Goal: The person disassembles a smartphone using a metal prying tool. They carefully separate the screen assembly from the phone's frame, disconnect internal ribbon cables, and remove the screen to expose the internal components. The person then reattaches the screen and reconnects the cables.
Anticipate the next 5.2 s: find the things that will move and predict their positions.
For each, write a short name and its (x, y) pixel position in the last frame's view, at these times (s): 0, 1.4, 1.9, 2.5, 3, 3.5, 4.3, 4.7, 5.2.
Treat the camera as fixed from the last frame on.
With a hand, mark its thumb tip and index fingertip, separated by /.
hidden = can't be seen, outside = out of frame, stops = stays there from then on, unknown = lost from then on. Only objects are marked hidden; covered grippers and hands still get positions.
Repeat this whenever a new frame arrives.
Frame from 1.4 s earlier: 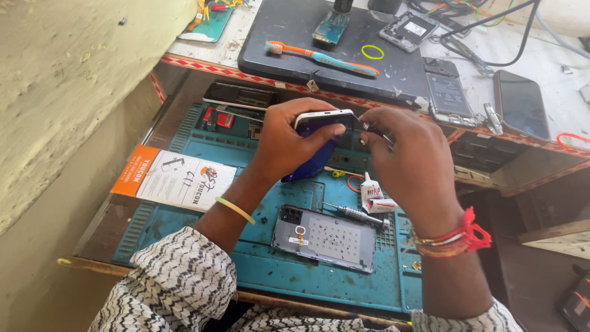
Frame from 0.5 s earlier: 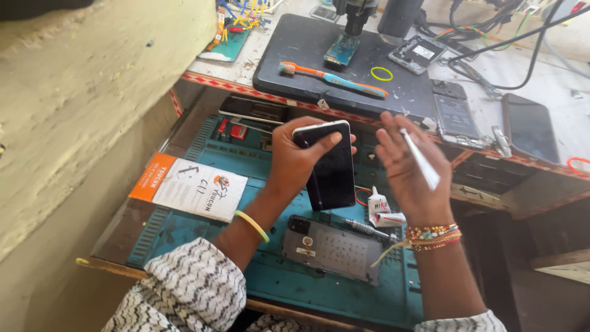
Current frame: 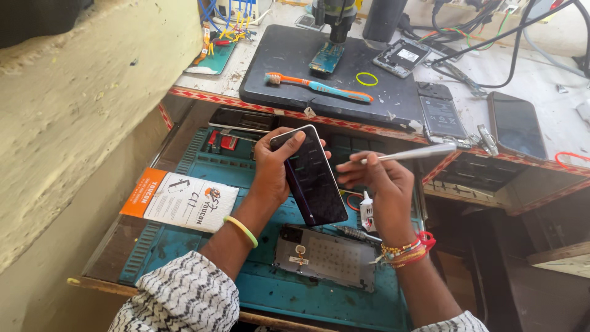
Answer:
metal prying tool: (408, 154) (393, 146) (388, 151) (383, 169) (381, 178) (384, 186) (385, 172) (351, 212) (384, 175)
left hand: (301, 132)/(306, 134) (310, 142)/(308, 146) (310, 143)/(308, 149) (307, 138)/(311, 143) (301, 135)/(302, 142) (299, 135)/(301, 141) (293, 136)/(296, 149) (298, 136)/(298, 149) (294, 140)/(299, 152)
right hand: (372, 157)/(354, 161) (339, 139)/(340, 138) (337, 140)/(337, 137) (338, 147)/(337, 138) (338, 156)/(336, 152) (342, 167)/(338, 161) (338, 165)/(334, 165) (323, 172)/(327, 166) (340, 165)/(332, 166)

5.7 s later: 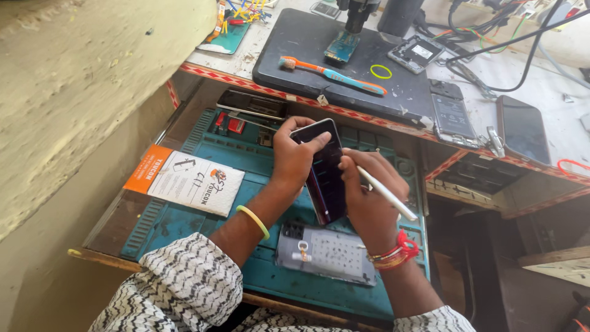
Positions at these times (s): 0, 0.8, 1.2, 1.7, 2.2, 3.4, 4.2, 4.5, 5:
smartphone with white frame: (324, 172) (317, 164) (316, 165) (310, 166) (303, 163) (306, 163) stops
metal prying tool: (382, 189) (341, 182) stops
left hand: (328, 132)/(317, 125) (317, 130)/(313, 114) (318, 122)/(315, 118) (309, 118)/(298, 131) (290, 110)/(282, 130) (294, 110)/(286, 128) (303, 112)/(292, 128) (305, 112)/(293, 128) (299, 110)/(290, 128)
right hand: (345, 157)/(345, 151) (357, 165)/(353, 156) (339, 163)/(331, 158) (330, 160)/(325, 164) (323, 179)/(317, 175) (336, 194)/(329, 191) (338, 193)/(331, 190) (340, 190)/(337, 189) (341, 190)/(332, 188)

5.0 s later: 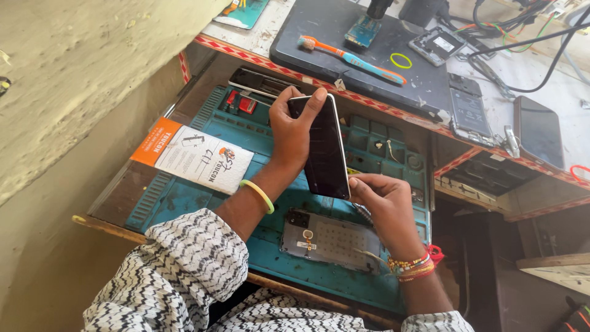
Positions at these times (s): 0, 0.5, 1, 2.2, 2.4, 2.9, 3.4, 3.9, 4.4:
smartphone with white frame: (324, 147) (326, 150) (326, 149) (324, 149) (322, 149) (318, 146) (312, 140) (312, 143) (316, 145)
metal prying tool: (354, 171) (354, 171) (354, 171) (354, 171) (354, 171) (354, 171) (362, 160) (411, 188) (407, 197)
left hand: (320, 93)/(308, 111) (329, 96)/(313, 113) (328, 93)/(312, 112) (322, 93)/(309, 111) (322, 94)/(309, 111) (314, 91)/(303, 109) (298, 85)/(288, 108) (290, 85)/(286, 108) (303, 90)/(296, 111)
right hand: (353, 180)/(344, 177) (353, 180)/(345, 183) (356, 183)/(348, 184) (352, 186)/(341, 184) (352, 185)/(342, 181) (372, 198)/(372, 189) (382, 173)/(385, 171) (373, 176)/(366, 169) (358, 181)/(357, 185)

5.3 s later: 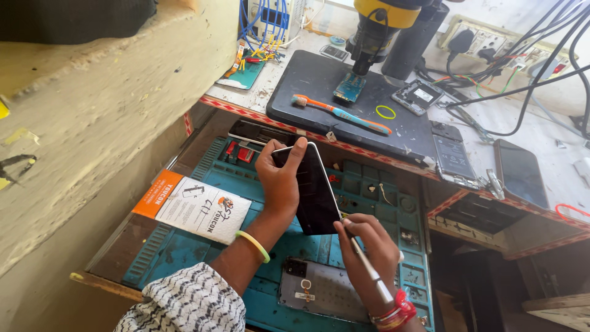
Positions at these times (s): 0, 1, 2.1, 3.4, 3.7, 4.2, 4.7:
smartphone with white frame: (312, 188) (322, 197) (328, 209) (319, 206) stops
metal prying tool: (364, 260) (346, 221) stops
small SIM card tray: hidden hidden hidden (329, 247) (335, 247) (332, 253) (337, 285)
left hand: (300, 140)/(290, 161) (332, 155)/(313, 163) (351, 197)/(324, 184) (342, 184)/(322, 177) (343, 186)/(317, 176) (343, 197)/(321, 183) (339, 190)/(320, 178)
right hand: (337, 223)/(347, 226) (348, 228)/(346, 221) (335, 250)/(338, 249) (331, 246)/(332, 247) (335, 252)/(337, 253) (332, 255)/(334, 260) (343, 275)/(350, 267)

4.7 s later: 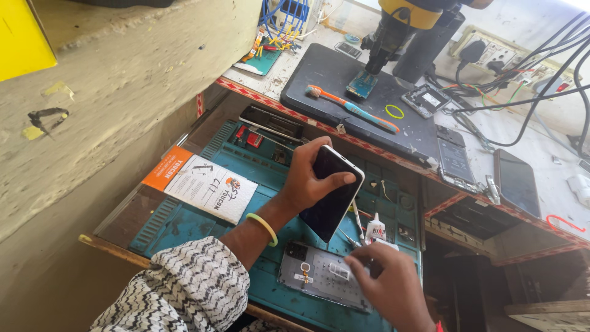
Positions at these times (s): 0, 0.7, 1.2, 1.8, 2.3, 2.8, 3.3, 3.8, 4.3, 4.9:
smartphone with white frame: (331, 194) (324, 187) (313, 182) (311, 178) (310, 177) (308, 176) (320, 182) (319, 184) (314, 180) (314, 180)
left hand: (353, 178)/(334, 166) (338, 155)/(327, 152) (319, 145)/(316, 143) (311, 137)/(312, 143) (299, 133)/(306, 141) (281, 127)/(299, 140) (290, 134)/(301, 144) (284, 139)/(300, 147) (283, 138)/(307, 148) (301, 140)/(315, 164)
right hand: (346, 261)/(353, 255) (344, 190)/(338, 186) (329, 214)/(322, 203) (329, 223)/(335, 186) (327, 227)/(348, 179) (333, 220)/(342, 191) (354, 213)/(339, 202) (340, 221)/(332, 219) (333, 227)/(334, 200) (330, 225)/(331, 197)

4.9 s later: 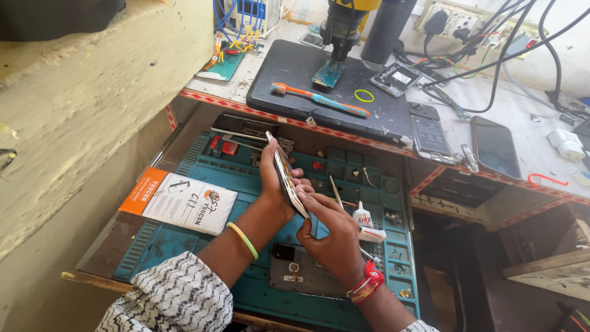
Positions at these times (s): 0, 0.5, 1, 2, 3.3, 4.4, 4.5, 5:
smartphone with white frame: (288, 177) (291, 184) (291, 183) (287, 177) (296, 188) (295, 174) stops
left hand: (270, 140)/(290, 161) (285, 142)/(310, 170) (282, 145)/(302, 172) (273, 138)/(294, 165) (291, 144)/(318, 174) (273, 132)/(346, 148) stops
right hand: (307, 220)/(303, 192) (310, 220)/(298, 196) (305, 227)/(298, 195) (302, 222)/(299, 197) (314, 219)/(302, 203) (322, 220)/(309, 206) stops

